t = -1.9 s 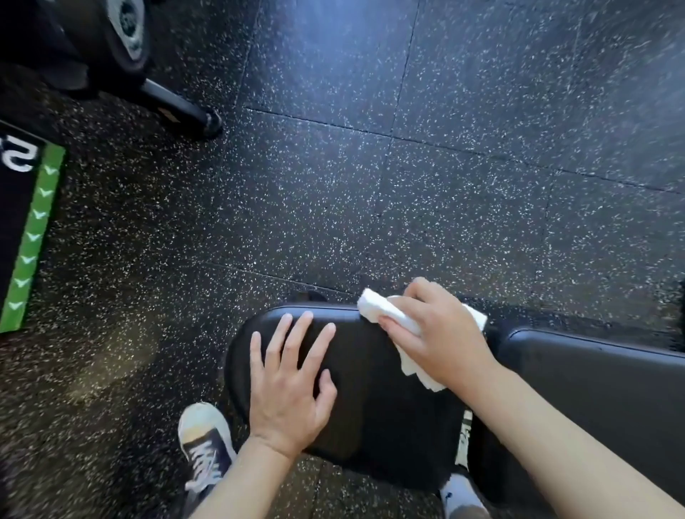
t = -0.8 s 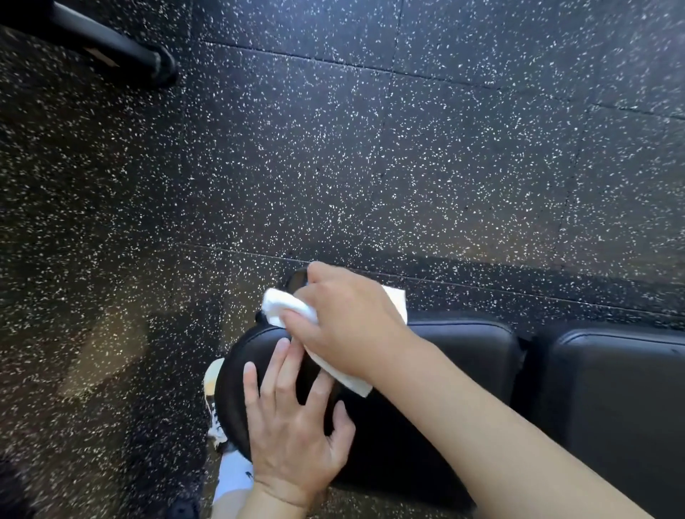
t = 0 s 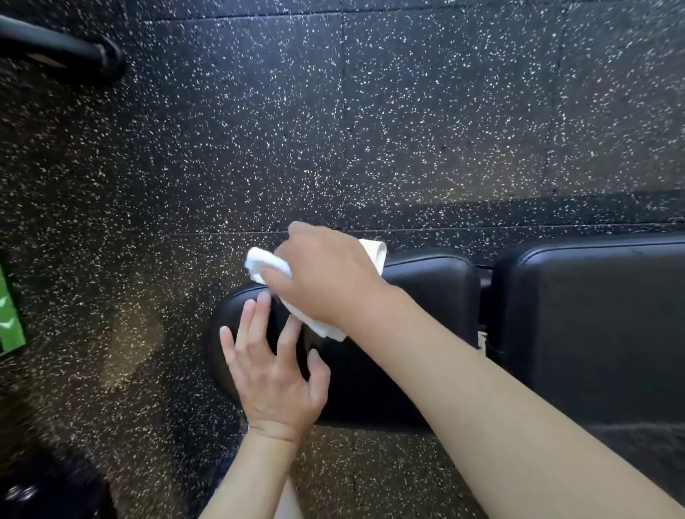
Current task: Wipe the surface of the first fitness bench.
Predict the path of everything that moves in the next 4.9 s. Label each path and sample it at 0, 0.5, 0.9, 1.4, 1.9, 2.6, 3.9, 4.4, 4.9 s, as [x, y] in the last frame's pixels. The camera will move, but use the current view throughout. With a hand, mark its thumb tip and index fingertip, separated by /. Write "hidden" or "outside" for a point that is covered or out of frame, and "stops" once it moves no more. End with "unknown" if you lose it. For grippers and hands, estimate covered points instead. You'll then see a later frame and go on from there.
white cleaning cloth: [312, 285] [372, 275] [370, 273] [218, 321] [207, 363] [214, 387] [435, 376] [459, 354] [448, 354]
left hand: [310, 344]/[291, 308] [311, 349]/[295, 302] [311, 346]/[298, 299] [322, 372]/[285, 331] [324, 370]/[295, 341] [322, 388]/[305, 351] [329, 372]/[341, 335] [344, 372]/[372, 341] [338, 372]/[384, 357]
right hand: [260, 261]/[290, 277] [321, 251]/[353, 271] [322, 254]/[361, 269] [181, 338]/[211, 326] [184, 393]/[206, 367] [214, 416]/[220, 391] [409, 353]/[408, 331] [451, 319]/[460, 299] [476, 322]/[473, 321]

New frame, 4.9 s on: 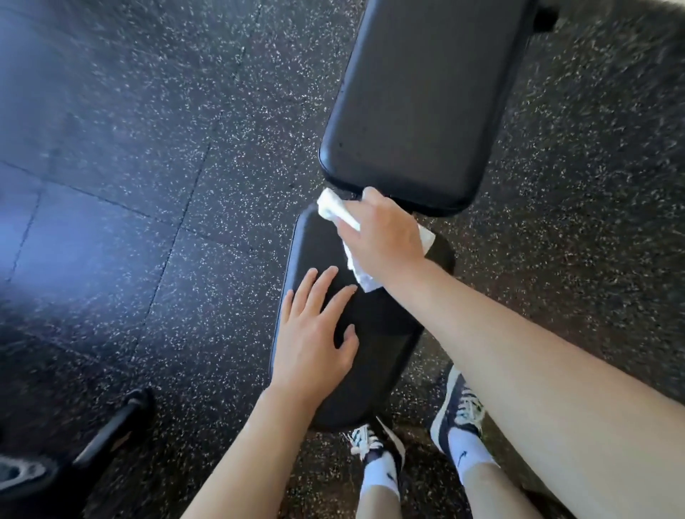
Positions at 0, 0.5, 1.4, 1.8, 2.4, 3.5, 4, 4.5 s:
white cleaning cloth: [366, 238] [445, 271] [443, 295] [394, 410] [402, 393] [465, 300] [445, 200] [405, 194]
left hand: [348, 325]/[349, 286] [392, 286]/[406, 248] [400, 282]/[431, 245] [401, 279]/[429, 244] [399, 280]/[429, 245] [398, 280]/[421, 245] [403, 277]/[416, 237] [364, 244]/[338, 216]
right hand: [337, 211]/[349, 212] [434, 245]/[431, 258] [461, 271]/[445, 285] [410, 390]/[390, 385] [417, 373]/[407, 381] [462, 276]/[465, 279] [438, 186]/[441, 171] [378, 192]/[374, 183]

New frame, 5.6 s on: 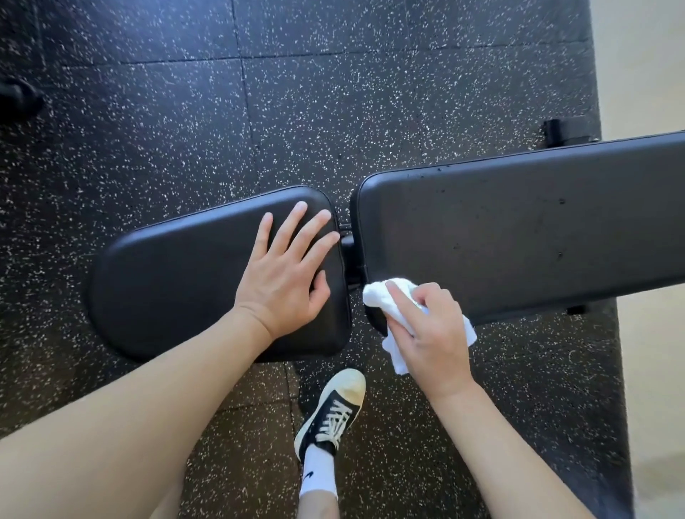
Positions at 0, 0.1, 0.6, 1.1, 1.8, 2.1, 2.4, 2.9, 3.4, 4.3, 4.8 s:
white cleaning cloth: [409, 319] [406, 297] [395, 283] [395, 283] [437, 200] [420, 225] [486, 200] [489, 187] [473, 194] [447, 235] [496, 263]
left hand: [319, 270]/[328, 231] [318, 269]/[327, 231] [319, 271]/[328, 233] [320, 270]/[326, 237] [389, 261]/[368, 221] [389, 262]/[364, 221] [388, 263]/[364, 221] [387, 264]/[364, 220] [385, 264]/[361, 221] [383, 268]/[365, 222] [353, 275]/[365, 224]
right hand: [397, 306]/[394, 282] [390, 281]/[388, 257] [380, 267]/[375, 243] [380, 267]/[376, 244] [417, 177]/[425, 183] [409, 206]/[409, 195] [476, 180]/[478, 175] [480, 164]/[482, 170] [445, 170]/[453, 178] [433, 211]/[439, 194] [495, 244]/[491, 230]

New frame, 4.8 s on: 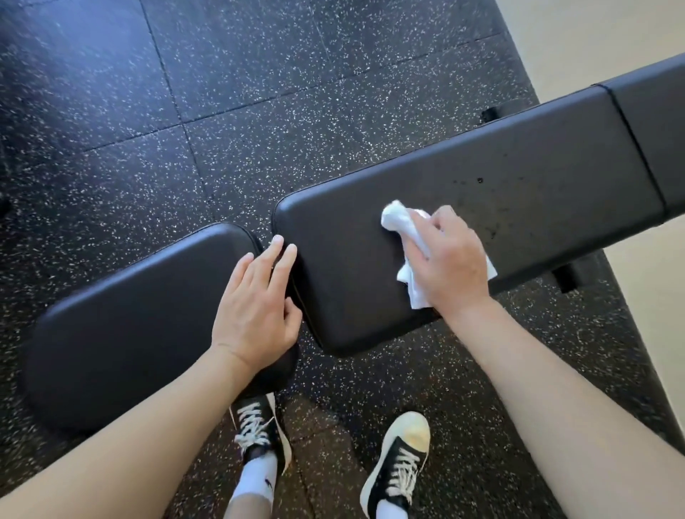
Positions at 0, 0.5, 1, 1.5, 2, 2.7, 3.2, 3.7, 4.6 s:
white cleaning cloth: [426, 255] [417, 300] [378, 325] [339, 217] [423, 238] [443, 231] [487, 283] [446, 204] [473, 284]
left hand: [285, 299]/[285, 246] [286, 297]/[286, 248] [285, 299]/[286, 248] [284, 301]/[287, 248] [344, 250]/[343, 202] [365, 223]/[348, 180] stops
right hand: [418, 236]/[413, 224] [407, 288]/[394, 266] [367, 317]/[355, 290] [325, 198]/[327, 191] [407, 219]/[402, 202] [428, 208]/[425, 195] [476, 264]/[468, 258] [442, 181]/[434, 182] [460, 267]/[451, 250]

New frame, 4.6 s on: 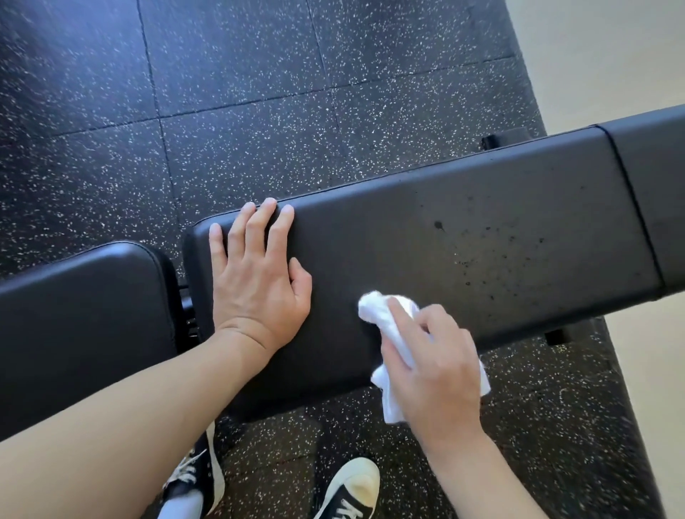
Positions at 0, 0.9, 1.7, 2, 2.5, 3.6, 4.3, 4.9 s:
white cleaning cloth: [411, 351] [448, 330] [452, 288] [428, 198] [477, 198] [478, 281] [513, 301] [506, 251]
left hand: [292, 261]/[280, 209] [292, 260]/[281, 209] [292, 261]/[279, 207] [293, 260]/[280, 209] [317, 278]/[297, 228] stops
right hand: [400, 327]/[392, 304] [446, 302]/[434, 288] [444, 255]/[436, 244] [412, 169]/[418, 182] [453, 167]/[461, 180] [459, 260]/[455, 242] [507, 273]/[498, 263] [489, 228]/[480, 224]

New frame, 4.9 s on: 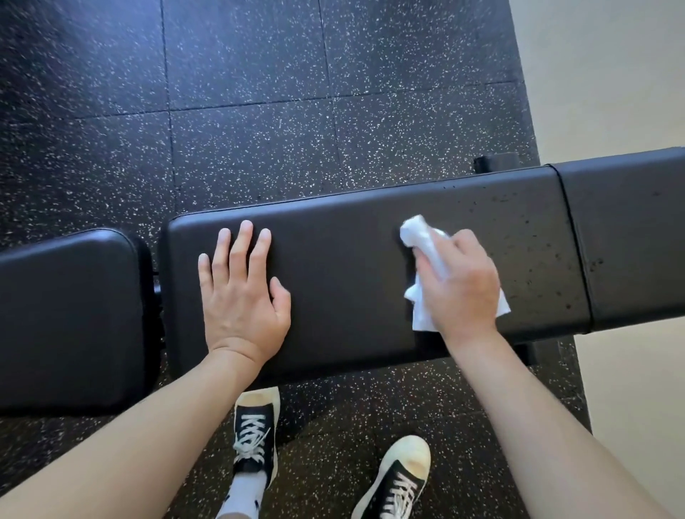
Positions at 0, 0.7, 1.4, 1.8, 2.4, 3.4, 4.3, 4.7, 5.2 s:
white cleaning cloth: [443, 274] [415, 293] [411, 332] [408, 240] [462, 214] [384, 323] [553, 345] [488, 194] [504, 261]
left hand: [271, 281]/[257, 233] [272, 281]/[258, 233] [271, 280]/[257, 232] [271, 280]/[258, 232] [271, 281]/[257, 233] [280, 287]/[278, 240] [422, 244]/[424, 203] stops
right hand: [430, 251]/[424, 247] [397, 267]/[395, 264] [391, 316]/[382, 309] [391, 219]/[399, 225] [447, 186]/[458, 200] [369, 309]/[371, 301] [533, 326]/[531, 309] [476, 160]/[481, 168] [493, 230]/[491, 237]

